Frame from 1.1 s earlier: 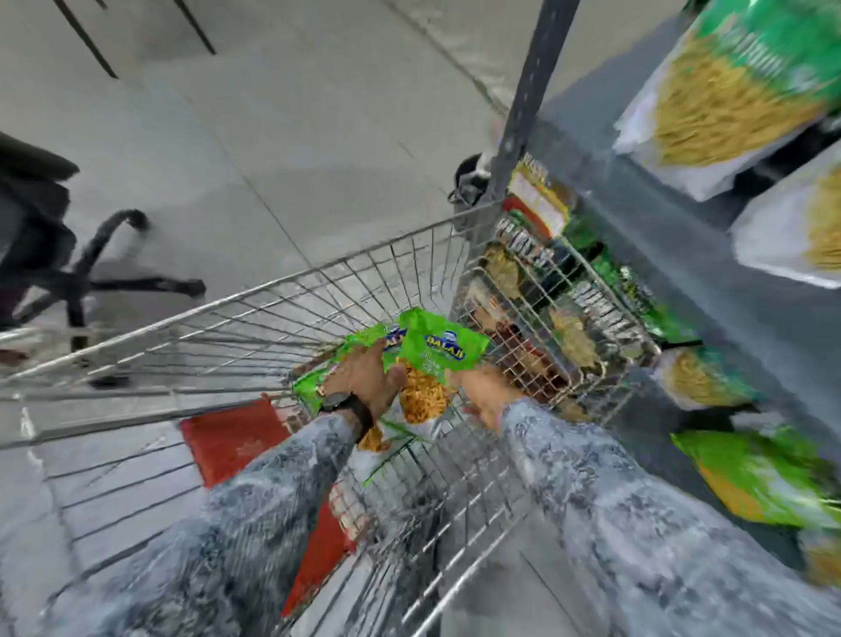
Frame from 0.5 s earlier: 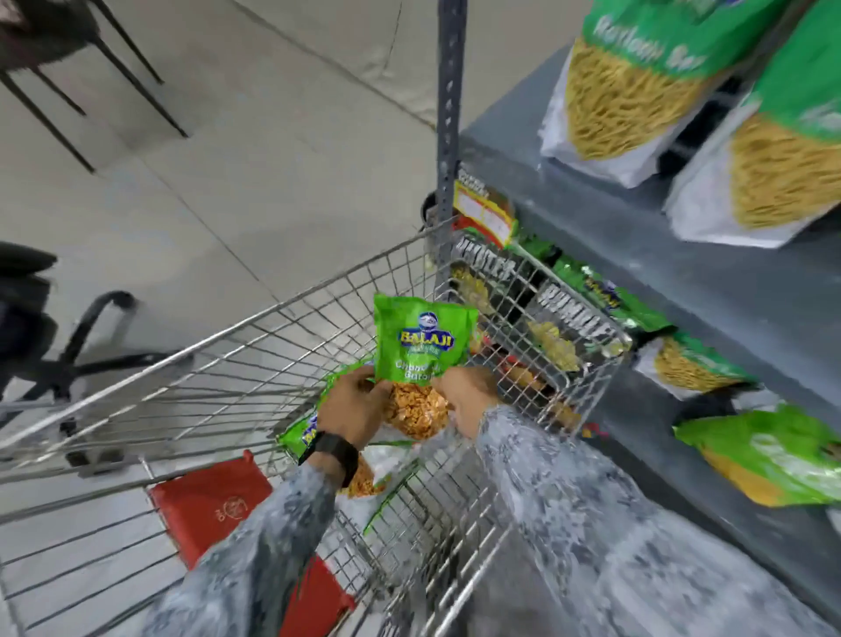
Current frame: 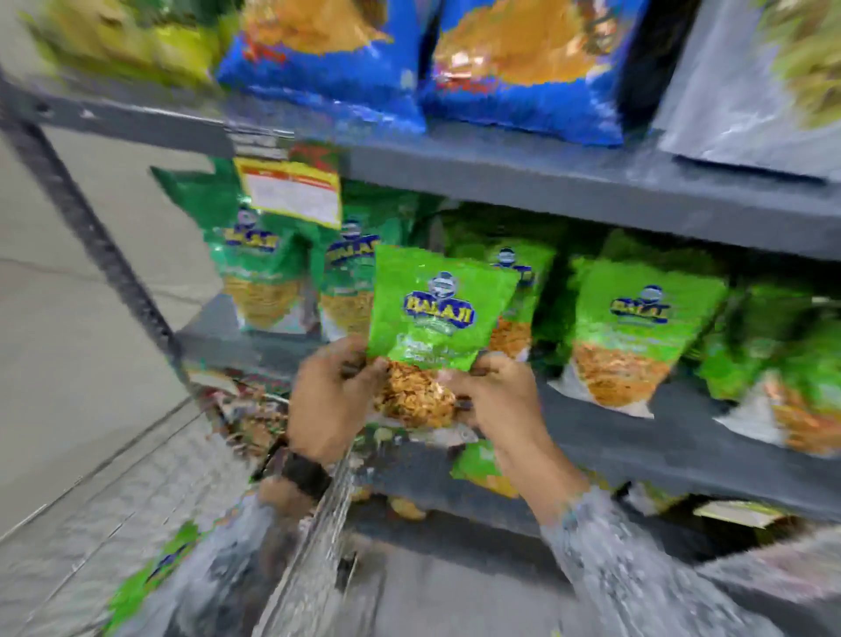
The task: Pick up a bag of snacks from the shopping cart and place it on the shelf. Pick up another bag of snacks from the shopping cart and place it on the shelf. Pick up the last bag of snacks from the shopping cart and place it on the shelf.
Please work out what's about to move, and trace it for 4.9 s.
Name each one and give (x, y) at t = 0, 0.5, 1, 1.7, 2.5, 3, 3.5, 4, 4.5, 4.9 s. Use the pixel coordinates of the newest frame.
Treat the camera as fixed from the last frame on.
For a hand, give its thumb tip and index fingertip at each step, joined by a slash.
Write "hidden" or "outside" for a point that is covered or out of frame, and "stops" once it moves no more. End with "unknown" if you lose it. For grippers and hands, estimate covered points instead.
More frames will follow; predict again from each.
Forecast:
green Balaji Chana Jor Garam bag: (428, 341) (475, 330) (464, 328) stops
green Balaji Chana Jor Garam bag: outside outside outside (187, 593) (535, 366) (634, 365) (628, 360) stops
green Balaji Chana Jor Garam bag: outside outside outside outside hidden hidden hidden outside outside (143, 524)
left hand: (386, 363)/(389, 359) (431, 346)/(430, 333) (160, 468)/(127, 422) (169, 600)/(153, 620) (508, 371)/(484, 390) (604, 367)/(582, 357) (339, 381)/(309, 314) outside outside (140, 562)/(137, 545)
right hand: (436, 375)/(448, 380) (489, 371)/(502, 358) (219, 475)/(198, 411) (206, 576)/(228, 559) (557, 390)/(578, 392) (656, 391)/(681, 390) (389, 398)/(374, 308) (138, 615)/(153, 572) outside (167, 525)/(191, 518)

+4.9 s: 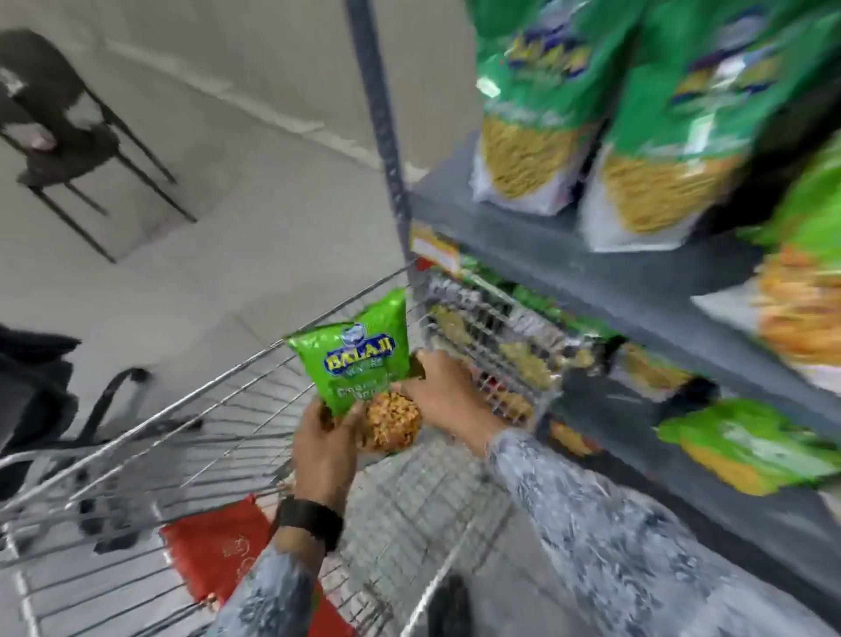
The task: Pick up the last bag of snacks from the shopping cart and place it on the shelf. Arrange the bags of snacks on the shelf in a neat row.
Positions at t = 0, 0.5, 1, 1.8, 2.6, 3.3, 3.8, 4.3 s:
green Balaji Chana Jor Garam bag: (368, 378) outside outside outside outside outside stops
left hand: (364, 411)/(362, 395) outside outside outside outside outside outside outside
right hand: (388, 387)/(407, 388) outside outside outside unknown

